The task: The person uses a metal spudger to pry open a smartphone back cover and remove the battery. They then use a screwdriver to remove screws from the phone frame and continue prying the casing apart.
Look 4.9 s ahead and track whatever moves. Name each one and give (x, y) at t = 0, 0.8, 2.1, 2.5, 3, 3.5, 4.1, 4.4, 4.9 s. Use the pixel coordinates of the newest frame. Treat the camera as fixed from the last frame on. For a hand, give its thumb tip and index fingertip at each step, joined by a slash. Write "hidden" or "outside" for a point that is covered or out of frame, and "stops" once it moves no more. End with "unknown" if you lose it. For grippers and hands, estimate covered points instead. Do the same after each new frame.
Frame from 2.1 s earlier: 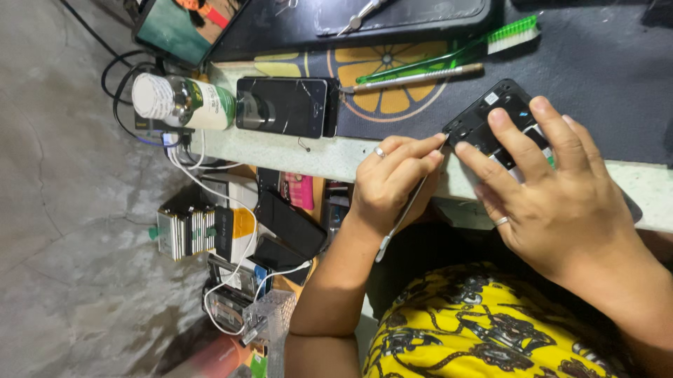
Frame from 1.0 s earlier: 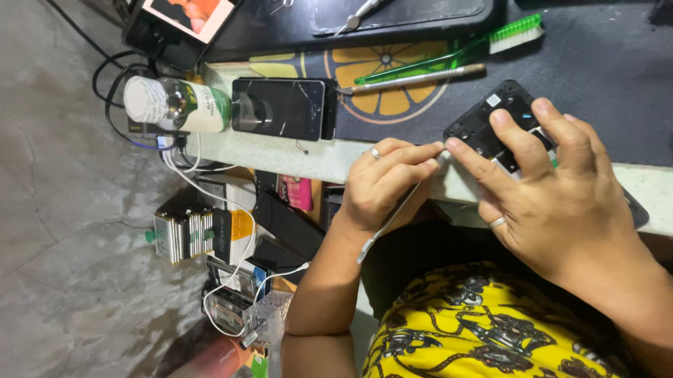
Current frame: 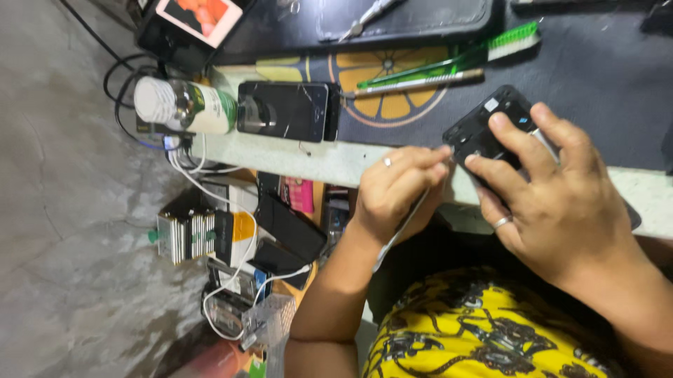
black smartphone with back cover removed: (538, 176) (538, 176) (536, 177) (539, 175) (541, 178) (540, 174) (518, 178) (517, 175) (521, 170)
flat metal spudger: (410, 215) (416, 213) (409, 214) (418, 205) (413, 207) (415, 199) (410, 209) stops
right hand: (483, 188)/(477, 158) (483, 189)/(476, 158) (483, 190)/(479, 136) (480, 196)/(458, 152) (479, 197)/(459, 153) (481, 194)/(460, 150) (484, 177)/(470, 151) (477, 156)/(481, 150) (478, 163)/(483, 150)

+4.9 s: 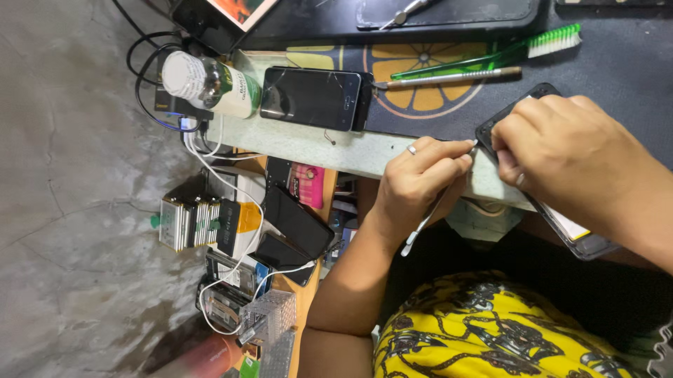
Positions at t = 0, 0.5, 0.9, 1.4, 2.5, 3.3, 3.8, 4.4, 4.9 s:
black smartphone with back cover removed: (551, 171) (552, 172) (555, 175) (550, 174) (556, 168) (562, 168) stops
flat metal spudger: (437, 201) (438, 198) (437, 202) (438, 202) (443, 198) (456, 177) (460, 183) (487, 156) (490, 156)
left hand: (466, 166)/(464, 162) (468, 165)/(466, 158) (471, 167)/(466, 162) (469, 171)/(465, 164) (472, 154)/(469, 153) (484, 144)/(488, 134) (483, 147)/(482, 140) (519, 116)/(519, 109) (520, 118)/(517, 110)
right hand: (507, 162)/(513, 149) (513, 202)/(526, 188) (503, 145)/(491, 138) (508, 140)/(511, 140) (514, 207)/(522, 154) (518, 209)/(514, 156) stops

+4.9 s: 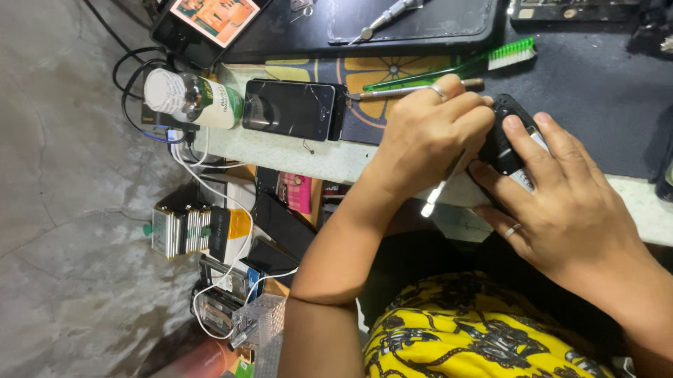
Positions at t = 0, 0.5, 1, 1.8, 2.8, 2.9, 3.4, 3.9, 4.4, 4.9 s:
black smartphone with back cover removed: (527, 176) (531, 177) (526, 175) (545, 161) (543, 154) (541, 154) (538, 158) (536, 164) (572, 114) (545, 151)
flat metal spudger: (459, 163) (454, 166) (433, 185) (418, 204) (383, 222) (394, 206) (384, 128) (432, 104) stops
left hand: (484, 127)/(481, 121) (484, 132)/(482, 122) (455, 154)/(454, 146) (438, 173)/(439, 163) (446, 197)/(430, 198) (438, 169)/(424, 170) (409, 145)/(377, 144) (415, 117)/(412, 109) (410, 105)/(403, 101) (359, 103)/(354, 93)
right hand: (485, 214)/(481, 167) (486, 213)/(480, 165) (486, 211)/(481, 163) (504, 213)/(482, 180) (496, 200)/(493, 187) (496, 202)/(494, 188) (502, 181)/(523, 148) (525, 181)/(542, 121) (592, 87)/(579, 82) (583, 148)/(576, 126)

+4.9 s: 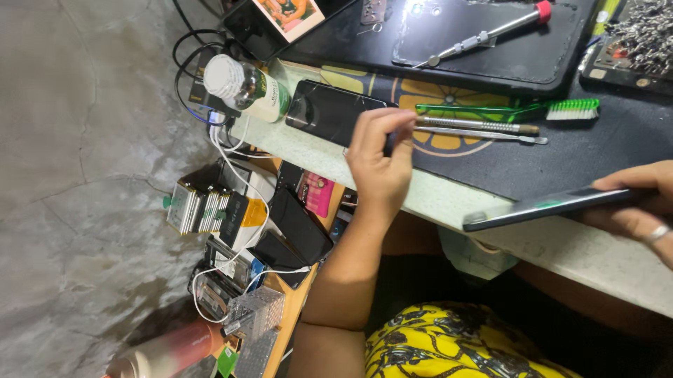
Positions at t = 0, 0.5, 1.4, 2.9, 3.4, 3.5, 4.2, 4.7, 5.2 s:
black smartphone with back cover removed: (568, 206) (560, 207) (555, 179) (579, 176) (582, 178) (579, 178) (575, 179) stops
craft knife with ribbed metal handle: (471, 125) (471, 125) (423, 110) (424, 170) (447, 209) (444, 219) (420, 146) (430, 203) (439, 216)
left hand: (410, 127)/(410, 117) (441, 141)/(450, 122) (442, 120)/(426, 111) (484, 167)/(481, 152) (507, 182)/(498, 169) (506, 186)/(497, 176) (478, 158)/(468, 148) (492, 189)/(478, 173) (494, 200)/(478, 181)
right hand: (607, 210)/(602, 188) (615, 207)/(605, 182) (609, 171)/(604, 166) (582, 174)/(592, 165) (583, 174)/(589, 166) (580, 173)/(589, 168) (577, 178)/(583, 174) stops

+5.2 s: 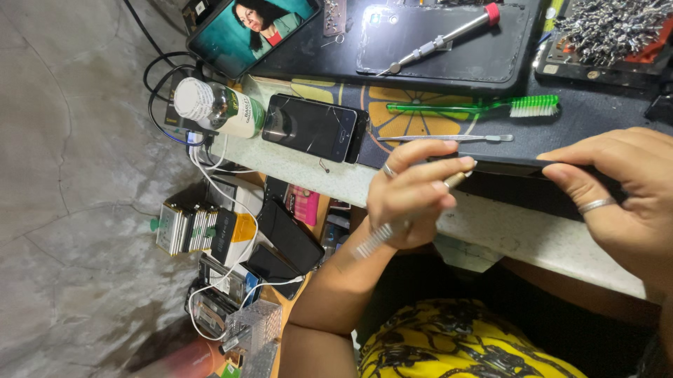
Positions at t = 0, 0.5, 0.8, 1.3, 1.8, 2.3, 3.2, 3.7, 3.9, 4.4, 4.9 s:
black smartphone with back cover removed: (538, 169) (526, 163) (526, 162) (527, 165) (527, 166) (525, 163) (486, 146) (490, 151) (490, 154) (486, 153) (491, 149)
craft knife with ribbed metal handle: (405, 218) (396, 202) (390, 205) (384, 175) (416, 240) (379, 185) (337, 184) (446, 199) (437, 190) (438, 177) (449, 180)
left hand: (457, 199)/(439, 182) (445, 179)/(429, 170) (443, 182)/(427, 170) (445, 172)/(435, 159) (459, 206)/(442, 196) (414, 180)/(407, 166) (380, 166)/(368, 157) (510, 176)/(501, 165) (502, 175)/(497, 161) (502, 166)/(494, 152) (510, 162)/(506, 149)
right hand: (545, 167)/(551, 162) (489, 163)/(495, 156) (496, 155)/(505, 155) (493, 161)/(500, 162) (493, 158)/(505, 159) (506, 159)/(509, 154) (578, 155)/(523, 124) (550, 164)/(522, 136) (558, 166)/(521, 138) (556, 169)/(515, 137) (537, 158)/(524, 139)

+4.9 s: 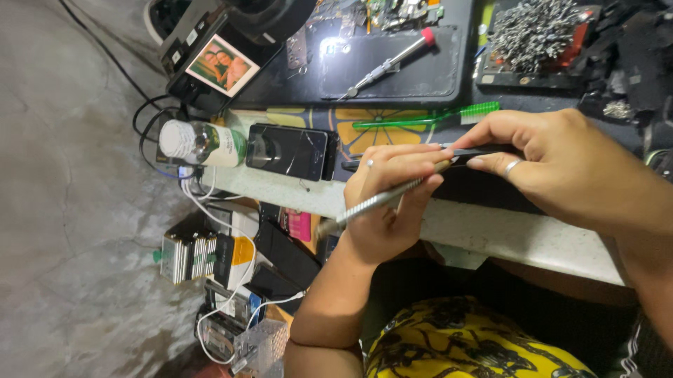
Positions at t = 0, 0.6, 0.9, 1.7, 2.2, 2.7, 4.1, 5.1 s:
black smartphone with back cover removed: (436, 159) (434, 161) (445, 154) (428, 165) (454, 165) (455, 162) (445, 130) (417, 117)
craft knife with ribbed metal handle: (387, 195) (404, 238) (360, 240) (373, 175) (305, 220) (319, 205) (308, 161) (274, 169)
left hand: (439, 173)/(430, 164) (449, 196)/(434, 193) (407, 209)/(399, 199) (398, 184)/(402, 200) (278, 225)/(342, 210) (355, 188)/(346, 178) (369, 128)/(355, 113) (357, 143)/(315, 129)
right hand: (476, 163)/(464, 146) (472, 160)/(465, 141) (485, 158)/(479, 132) (469, 199)/(444, 157) (481, 174)/(462, 152) (493, 165)/(476, 150) (483, 140)/(473, 107) (442, 132)/(437, 99)

